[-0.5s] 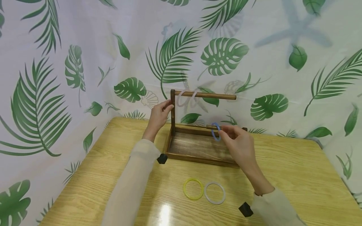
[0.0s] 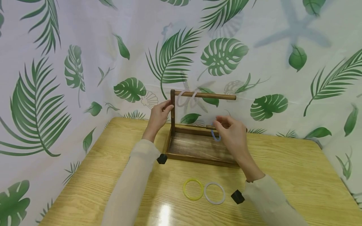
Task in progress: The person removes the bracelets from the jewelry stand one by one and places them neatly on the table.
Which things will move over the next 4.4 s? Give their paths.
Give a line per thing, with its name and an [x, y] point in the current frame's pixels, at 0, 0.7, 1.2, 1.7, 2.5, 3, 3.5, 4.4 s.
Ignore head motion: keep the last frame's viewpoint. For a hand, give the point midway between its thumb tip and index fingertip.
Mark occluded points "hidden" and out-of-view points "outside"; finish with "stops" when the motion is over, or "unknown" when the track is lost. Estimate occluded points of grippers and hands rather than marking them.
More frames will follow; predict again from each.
translucent white bracelet: [193, 99] [193, 99] [193, 99] [193, 99] [193, 97] [193, 97] [196, 98] [204, 99]
right hand: [217, 120] [207, 109] [203, 107] [199, 105] [194, 102] [193, 101] [197, 102] [207, 103]

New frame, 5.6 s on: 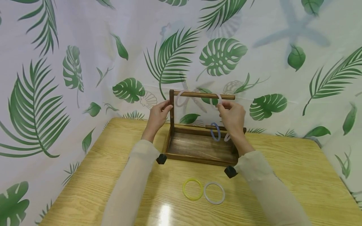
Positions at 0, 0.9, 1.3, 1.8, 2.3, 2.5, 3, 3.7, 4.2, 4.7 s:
translucent white bracelet: [218, 102] [230, 103] [236, 103] [243, 105] [250, 107] [254, 109] [260, 118] [258, 137] [257, 147] [254, 156]
right hand: [221, 105] [232, 106] [237, 106] [244, 105] [253, 109] [257, 111] [264, 120] [264, 137] [262, 147] [260, 155]

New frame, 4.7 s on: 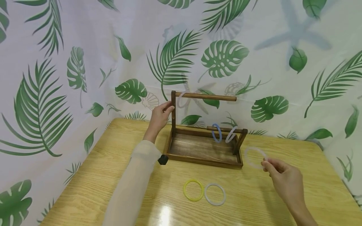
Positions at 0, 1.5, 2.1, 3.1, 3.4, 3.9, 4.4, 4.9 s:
translucent white bracelet: [256, 158] [242, 181] [239, 186] [240, 193] [239, 195] [238, 198] stops
right hand: [262, 157] [250, 176] [247, 181] [246, 187] [246, 188] [245, 191] stops

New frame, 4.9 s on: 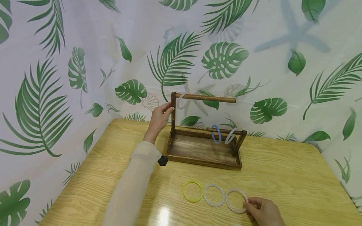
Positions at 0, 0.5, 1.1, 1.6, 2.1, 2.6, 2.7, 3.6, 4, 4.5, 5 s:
right hand: [245, 195] [245, 196] [246, 195] [247, 189] [245, 176] [244, 166] [244, 164] [238, 144] [230, 136] [220, 126] [210, 120]

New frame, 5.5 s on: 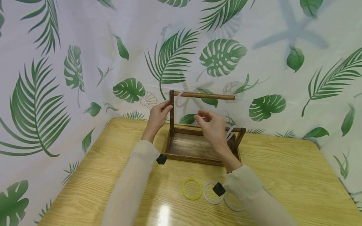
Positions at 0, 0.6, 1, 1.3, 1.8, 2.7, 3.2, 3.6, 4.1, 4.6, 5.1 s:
translucent pale pink bracelet: [180, 99] [180, 99] [180, 99] [180, 99] [180, 99] [179, 98] [181, 99] [184, 98] [187, 98] [191, 99] [197, 99]
right hand: [200, 114] [193, 109] [190, 107] [189, 106] [185, 103] [180, 102] [182, 102] [185, 102] [190, 101] [194, 102] [200, 103]

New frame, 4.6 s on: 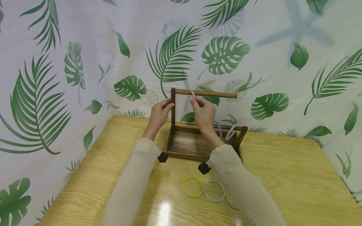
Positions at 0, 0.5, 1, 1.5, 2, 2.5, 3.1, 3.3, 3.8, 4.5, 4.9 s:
translucent pale pink bracelet: [193, 97] [198, 98] [204, 99] [211, 99] [218, 100] [226, 101] [234, 102] [236, 102] [242, 103] [252, 106] [256, 111]
right hand: [196, 100] [201, 101] [207, 102] [213, 103] [220, 103] [227, 104] [235, 104] [237, 104] [244, 105] [254, 109] [259, 114]

